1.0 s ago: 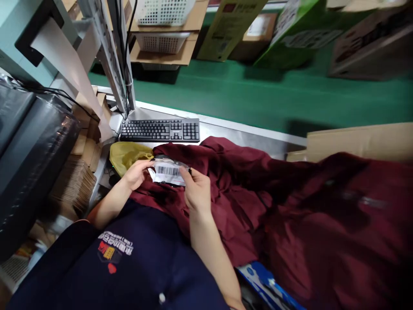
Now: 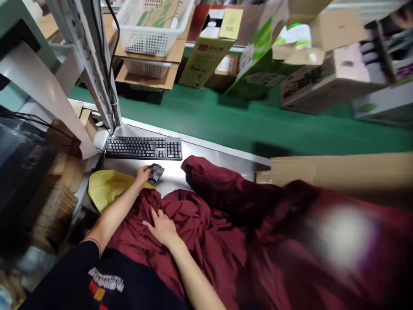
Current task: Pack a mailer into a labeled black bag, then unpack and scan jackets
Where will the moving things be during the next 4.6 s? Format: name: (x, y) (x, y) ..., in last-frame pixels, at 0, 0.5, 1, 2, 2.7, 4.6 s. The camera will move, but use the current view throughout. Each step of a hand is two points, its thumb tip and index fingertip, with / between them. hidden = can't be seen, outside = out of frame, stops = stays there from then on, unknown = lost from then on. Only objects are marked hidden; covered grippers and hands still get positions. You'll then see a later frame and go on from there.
crumpled maroon jacket: (181, 237) (174, 227) stops
left hand: (151, 169)/(153, 167) (151, 167)/(153, 164) (158, 175)/(162, 170) (154, 174)/(154, 165) (153, 177)/(152, 175) (146, 175)/(153, 172)
right hand: (144, 221)/(149, 211) (171, 172)/(173, 173) (166, 176)/(164, 170) (162, 182)/(151, 173) (163, 182)/(153, 176) (164, 184)/(152, 177)

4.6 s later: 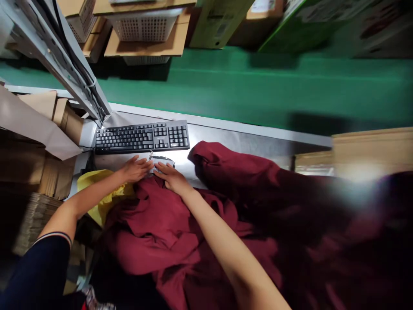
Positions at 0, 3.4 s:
black mailer scrap with barcode label: (162, 163) (141, 187)
left hand: (144, 171)/(151, 167) (125, 224)/(122, 212)
right hand: (166, 180)/(151, 172) (134, 185)/(135, 175)

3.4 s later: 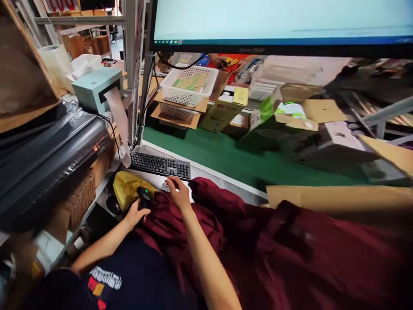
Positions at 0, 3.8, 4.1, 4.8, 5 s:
black handheld barcode scanner: (145, 198) hidden hidden (188, 190) (187, 191)

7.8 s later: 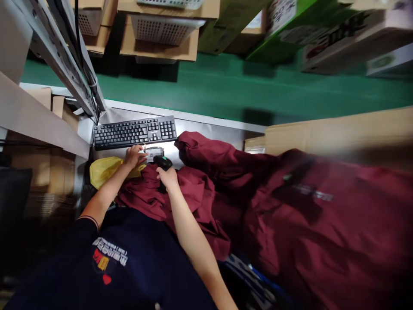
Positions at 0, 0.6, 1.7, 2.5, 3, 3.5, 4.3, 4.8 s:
black handheld barcode scanner: (163, 165) (164, 169) (163, 170) (163, 169) (140, 174) (139, 173) (139, 172) (141, 170)
right hand: (157, 170)/(158, 171) (158, 175)/(161, 173) (158, 175)/(161, 172) (158, 175)/(160, 169) (144, 183)/(143, 173) (142, 181)/(143, 172) stops

